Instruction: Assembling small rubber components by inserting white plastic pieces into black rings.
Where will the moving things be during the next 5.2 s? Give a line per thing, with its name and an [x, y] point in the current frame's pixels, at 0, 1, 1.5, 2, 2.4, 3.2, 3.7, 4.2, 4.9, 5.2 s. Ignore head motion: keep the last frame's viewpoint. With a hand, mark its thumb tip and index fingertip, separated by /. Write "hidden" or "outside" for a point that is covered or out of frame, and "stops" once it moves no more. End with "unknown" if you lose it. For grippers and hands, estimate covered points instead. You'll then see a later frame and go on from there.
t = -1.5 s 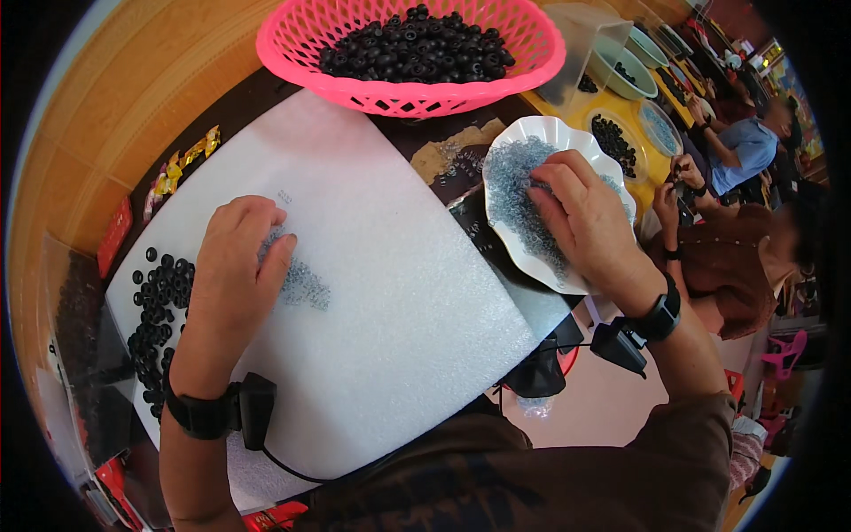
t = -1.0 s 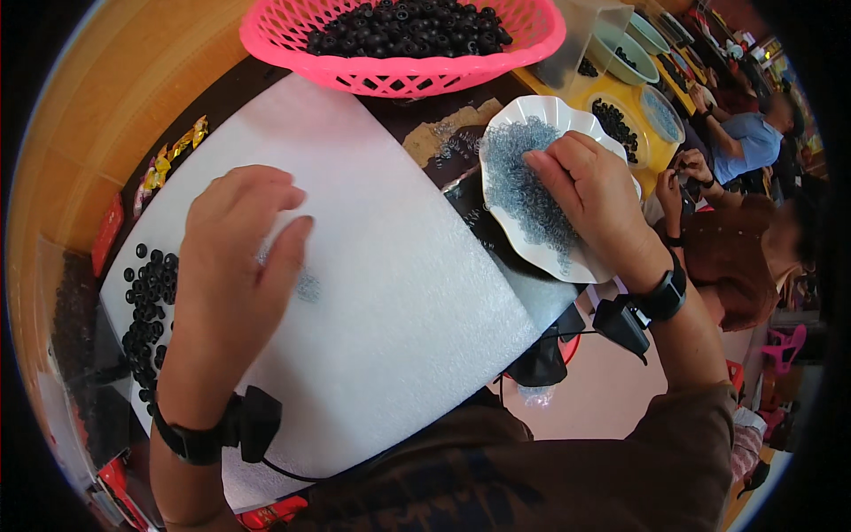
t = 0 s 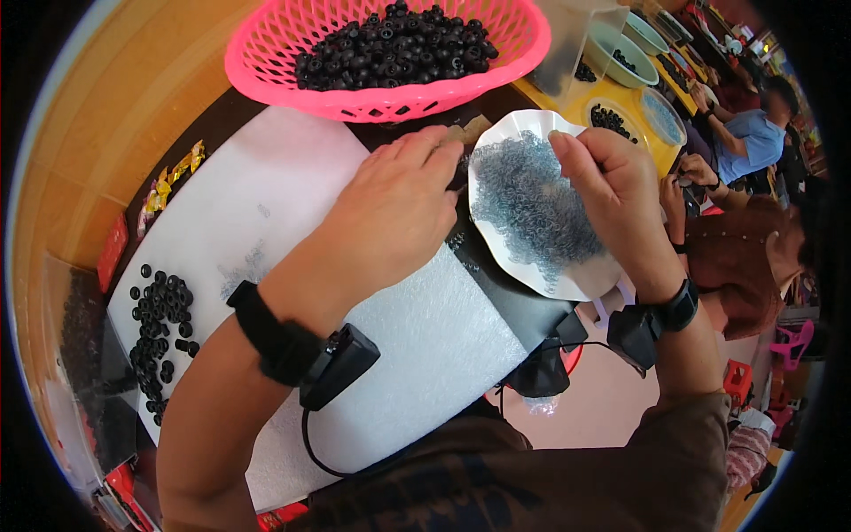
white scalloped dish of springs: [548, 203] [548, 203] [548, 203] [548, 203] [558, 198] [603, 164] [540, 146] [530, 156] stops
pile of small bluish springs: [242, 274] [242, 274] [242, 274] [303, 305] [307, 295] [234, 275] stops
small bunch of metal springs: [439, 178] [439, 178] [439, 178] [439, 178] [439, 178] [439, 178] [451, 180] [441, 187] [428, 197] [424, 194]
left hand: [441, 195]/[452, 146] [297, 209]/[289, 145] [247, 315]/[232, 266] [330, 336]/[303, 261] [324, 320]/[300, 243] [404, 209]/[408, 176] [430, 213]/[440, 168] [425, 201]/[452, 172] [417, 202]/[441, 185] [418, 191]/[432, 186]
right hand: [554, 143]/[576, 171] [355, 250]/[398, 256] [265, 268]/[286, 266] [579, 215]/[553, 200] [634, 189]/[619, 178] [659, 176]/[646, 166] [599, 155]/[585, 149] [587, 161]/[572, 159] [588, 168]/[574, 165] [586, 167]/[574, 165]

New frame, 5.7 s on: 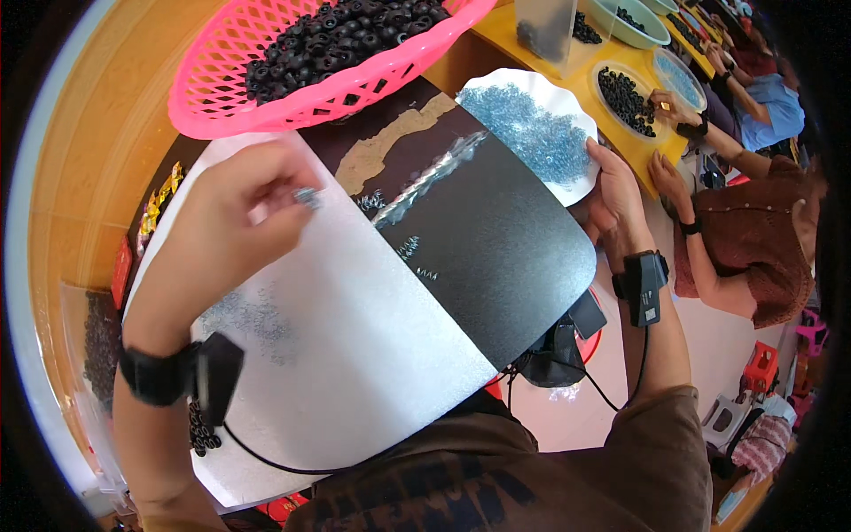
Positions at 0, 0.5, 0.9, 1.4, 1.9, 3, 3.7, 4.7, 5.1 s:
white scalloped dish of springs: [528, 134] [529, 136] [528, 136] [528, 137] [529, 136] [563, 219] [563, 222] [651, 178] [497, 199]
left hand: [296, 214]/[306, 199] [263, 217]/[255, 196] [363, 203]/[366, 183] [367, 182]/[375, 171] [244, 257]/[239, 247] [450, 206]/[451, 198] [408, 272]/[409, 241] [203, 303]/[195, 294] [175, 349]/[177, 340]
right hand: [589, 139]/[575, 138] [588, 139]/[572, 138] [588, 142]/[572, 140] [588, 142]/[573, 141] [586, 143]/[570, 140] [567, 264]/[567, 254] [575, 267]/[574, 256] [695, 237]/[682, 212] [623, 229]/[584, 192]

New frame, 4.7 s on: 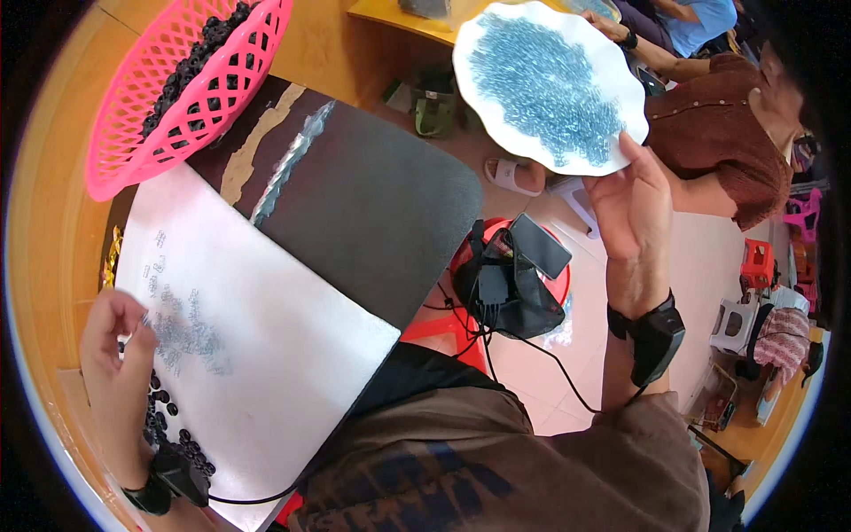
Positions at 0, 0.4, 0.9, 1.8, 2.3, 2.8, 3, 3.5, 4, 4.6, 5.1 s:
white scalloped dish of springs: [549, 89] [352, 163] [331, 171] [333, 167] [326, 162] stops
left hand: [147, 337]/[140, 330] [151, 391]/[151, 383] [163, 411]/[162, 405] [170, 389]/[170, 376] [174, 383]/[175, 367] [175, 417]/[174, 408] [177, 417]/[171, 409] [176, 431]/[159, 415] [181, 434]/[167, 422] [187, 437]/[173, 425] [189, 435]/[177, 424]
right hand: [623, 136]/[603, 116] [494, 141]/[448, 121] [456, 130]/[419, 120] [430, 114]/[439, 154] [550, 125]/[520, 150] [247, 480]/[251, 464] [224, 427]/[230, 424] [203, 369]/[162, 324] [210, 393]/[165, 339] [231, 428]/[175, 369] [151, 295]/[141, 227]

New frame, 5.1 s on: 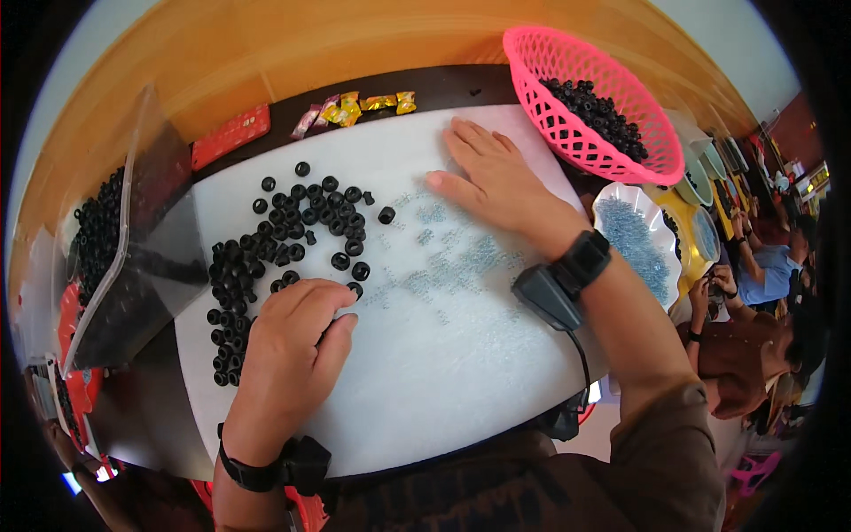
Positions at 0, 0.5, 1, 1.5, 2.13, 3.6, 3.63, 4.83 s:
pile of small bluish springs: [459, 253] [459, 253] [434, 256] [437, 249] [442, 241] stops
black ring: hidden hidden hidden hidden hidden [456, 260] [473, 242] [472, 256]
left hand: [344, 326]/[346, 304] [347, 328]/[351, 307] [345, 327]/[347, 308] [332, 313]/[334, 297] [358, 212]/[361, 202] [345, 312]/[360, 278] [329, 302]/[345, 276] [415, 338]/[431, 322]
right hand: [435, 182]/[457, 129] [489, 210]/[525, 162] [404, 300]/[419, 215] [434, 251]/[453, 179] [470, 224]/[462, 202] [462, 272]/[446, 257] [475, 251]/[461, 240] [487, 264]/[465, 234]

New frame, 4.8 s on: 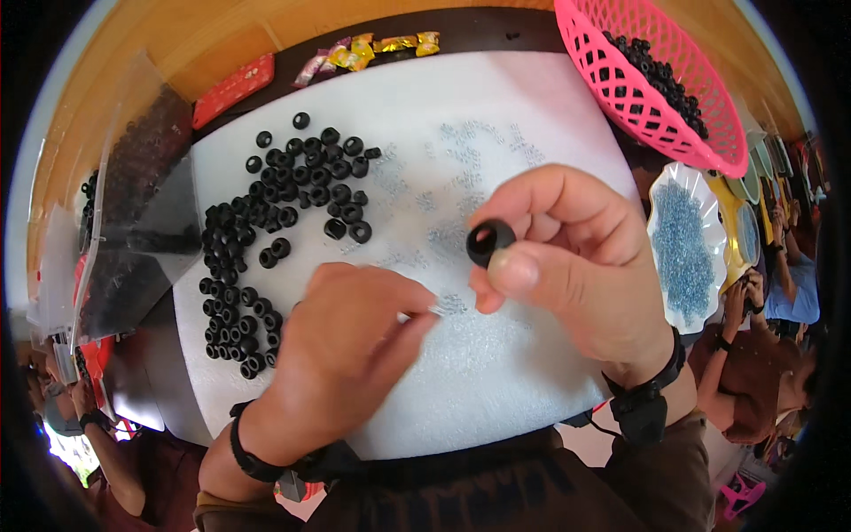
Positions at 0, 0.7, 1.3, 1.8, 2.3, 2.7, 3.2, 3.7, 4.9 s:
black ring: [489, 243] [440, 307] [475, 304] [510, 300] [501, 290] [475, 297] [462, 296] [431, 314] [423, 319]
single small metal spring: hidden hidden hidden [513, 291] [503, 286] [475, 297] [460, 295] [426, 314] hidden
small black plastic plunger: hidden hidden [224, 267] [238, 252] [253, 237] [266, 225] [321, 268] [387, 299] [394, 309]
left hand: [416, 325]/[436, 311] [386, 321]/[405, 299] [468, 383]/[466, 317] [269, 256]/[276, 227] [250, 241]/[256, 227] [268, 231]/[268, 213] [316, 283]/[326, 245] [379, 316]/[376, 285] [381, 318]/[381, 293]
right hand: [508, 261]/[483, 210] [444, 339]/[432, 298] [505, 341]/[496, 314] [534, 311]/[497, 272] [525, 308]/[485, 262] [495, 305]/[463, 277] [486, 301]/[449, 276] [452, 332]/[424, 304] [423, 347]/[422, 320]

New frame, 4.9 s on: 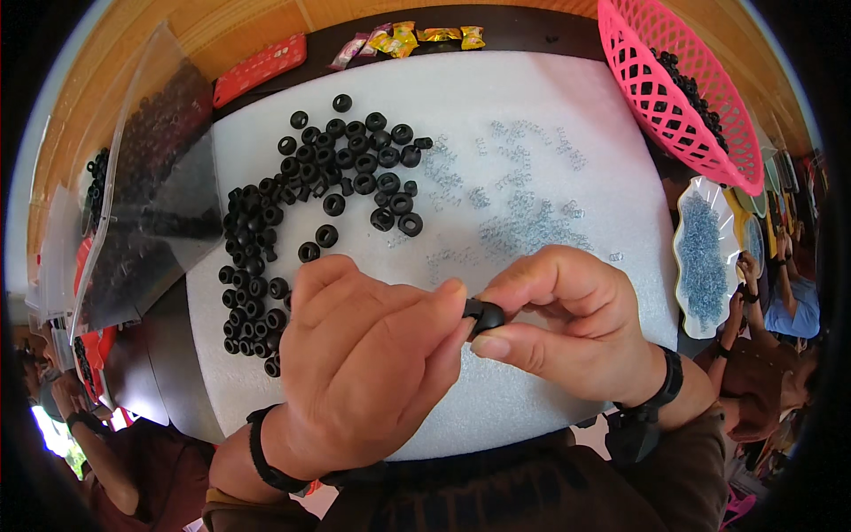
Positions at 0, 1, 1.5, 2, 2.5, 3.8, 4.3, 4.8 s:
black ring: [488, 319] [478, 323] [485, 322] [482, 324] [478, 343] [471, 343] [480, 343] [483, 371]
small black plastic plunger: [471, 309] [467, 321] [472, 322] hidden hidden hidden hidden [468, 372]
left hand: [439, 317]/[454, 292] [460, 326]/[469, 299] [482, 331]/[467, 296] [479, 321]/[463, 292] [467, 342]/[456, 312] [456, 342]/[425, 334] [472, 341]/[430, 322] [485, 372]/[410, 357]
right hand: [487, 347]/[486, 320] [506, 326]/[484, 306] [514, 318]/[488, 300] [513, 323]/[488, 299] [499, 348]/[464, 325] [487, 351]/[459, 358] [489, 352]/[467, 357] [482, 387]/[468, 358]

